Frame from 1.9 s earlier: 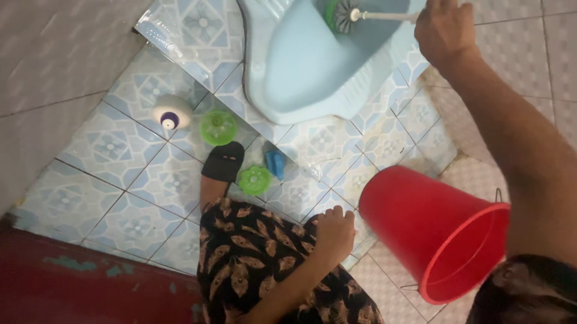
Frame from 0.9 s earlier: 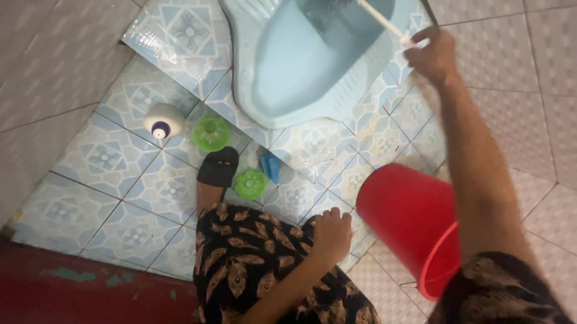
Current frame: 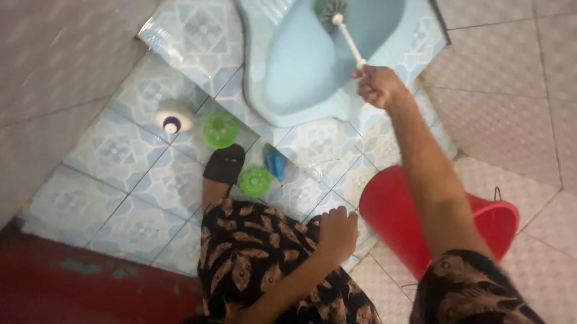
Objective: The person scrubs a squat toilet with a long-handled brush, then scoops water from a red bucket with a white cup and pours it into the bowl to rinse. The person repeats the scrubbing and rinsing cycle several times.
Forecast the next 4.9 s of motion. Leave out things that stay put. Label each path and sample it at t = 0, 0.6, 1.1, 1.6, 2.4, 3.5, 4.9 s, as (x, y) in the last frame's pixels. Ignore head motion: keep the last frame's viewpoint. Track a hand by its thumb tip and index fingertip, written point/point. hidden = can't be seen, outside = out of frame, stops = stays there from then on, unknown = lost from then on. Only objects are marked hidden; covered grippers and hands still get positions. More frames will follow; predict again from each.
toilet brush with white handle and green-gray bristles: (345, 33) (375, 36) (387, 47) (360, 32) (346, 40) (358, 42) (347, 39)
right hand: (360, 86)/(355, 88) (424, 63)/(423, 60) (435, 63)/(436, 63) (401, 59)/(403, 58) (369, 72)/(367, 87) (387, 67)/(386, 75) (376, 82)/(367, 82)

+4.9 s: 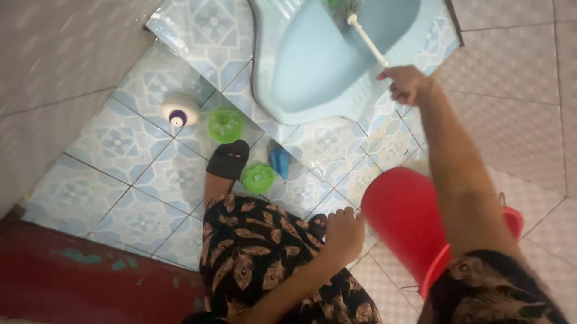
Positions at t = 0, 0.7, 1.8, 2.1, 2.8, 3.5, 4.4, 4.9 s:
toilet brush with white handle and green-gray bristles: (361, 31) (363, 13) (374, 63) (436, 124) (365, 122) (369, 165) (395, 159) (407, 171)
left hand: (360, 232)/(357, 222) (358, 236)/(352, 224) (345, 258)/(342, 240) (342, 256)/(338, 244) (339, 256)/(338, 243) stops
right hand: (390, 77)/(380, 76) (392, 41)/(393, 42) (377, 105)/(368, 105) (405, 166)/(410, 155) (354, 164)/(360, 155) (350, 201)/(360, 190) (363, 180)/(377, 178) (374, 183)/(389, 184)

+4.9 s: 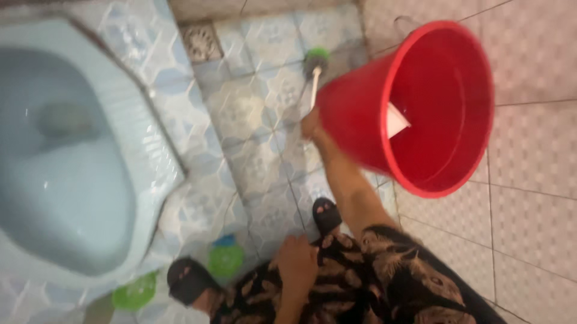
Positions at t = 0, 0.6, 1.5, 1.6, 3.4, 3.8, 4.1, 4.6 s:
toilet brush with white handle and green-gray bristles: (315, 83) (303, 83) (303, 25) (283, 29) (311, 19) (314, 15) (317, 17) (326, 11)
left hand: (318, 249)/(305, 239) (311, 233)/(299, 221) (299, 235)/(290, 222) (298, 234)/(288, 221) (295, 208)/(283, 194) (282, 213)/(271, 199) (285, 214)/(273, 199) (278, 219)/(265, 205)
right hand: (306, 126)/(319, 108) (263, 130)/(272, 122) (264, 41)/(267, 40) (262, 45)/(265, 44) (280, 35)/(274, 45) (277, 21)/(274, 29) (281, 32)/(279, 36) (284, 27)/(281, 26)

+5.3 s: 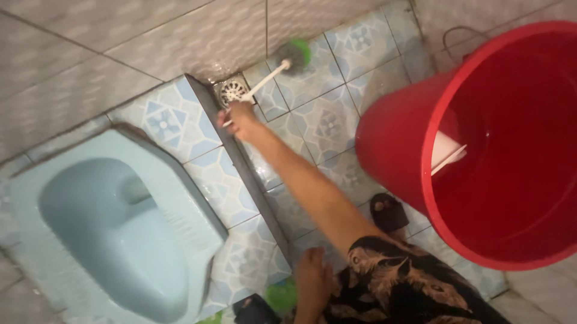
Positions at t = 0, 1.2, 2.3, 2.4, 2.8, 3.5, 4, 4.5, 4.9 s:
toilet brush with white handle and green-gray bristles: (272, 75) (391, 32) (291, 88) (279, 92) (333, 71) (304, 87) (285, 101) (266, 112) (284, 106)
left hand: (328, 265)/(322, 249) (314, 273)/(309, 260) (319, 274)/(314, 259) (322, 276)/(317, 260) (325, 279)/(318, 269) (338, 289)/(328, 277) (341, 294)/(333, 283) (350, 304)/(338, 286) (352, 310)/(340, 295)
right hand: (236, 102)/(231, 103) (338, 55)/(337, 63) (262, 133)/(261, 139) (256, 138)/(255, 140) (305, 130)/(308, 131) (309, 162)/(308, 156) (306, 168)/(306, 163) (308, 179)/(307, 174) (324, 141)/(325, 138)

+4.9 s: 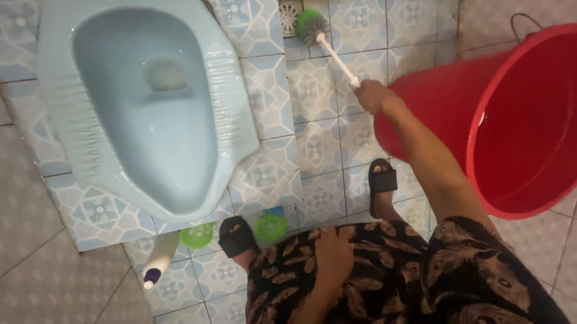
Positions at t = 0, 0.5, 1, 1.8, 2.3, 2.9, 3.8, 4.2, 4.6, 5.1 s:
toilet brush with white handle and green-gray bristles: (330, 50) (355, 80) (302, 41) (394, 133) (379, 133) (351, 146) (361, 157) (362, 158) (348, 158) (354, 161)
left hand: (354, 247)/(345, 233) (358, 254)/(350, 234) (356, 256)/(349, 249) (379, 261)/(370, 249) (380, 247)/(373, 242) (369, 227)/(363, 213) (363, 226)/(359, 212) (360, 228)/(354, 214) (356, 227)/(352, 212) (356, 231)/(354, 218)
right hand: (357, 97)/(357, 95) (384, 115)/(387, 116) (337, 82)/(338, 78) (445, 189)/(430, 193) (439, 201)/(423, 204) (392, 215)/(381, 226) (411, 100)/(410, 94) (379, 91)/(379, 89) (397, 61)/(401, 60) (374, 83)/(377, 83)

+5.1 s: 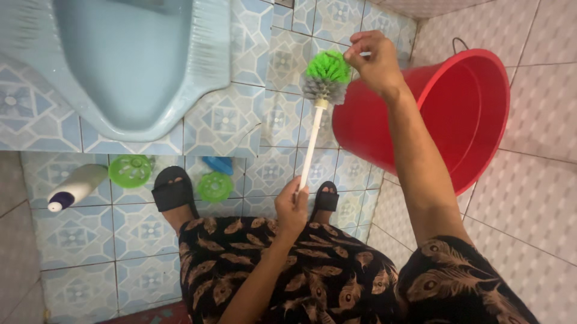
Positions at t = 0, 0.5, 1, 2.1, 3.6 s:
right hand: (349, 54)/(351, 55) (387, 30)/(385, 28) (411, 21)/(408, 26) (374, 41)/(376, 41) (331, 72)/(330, 61)

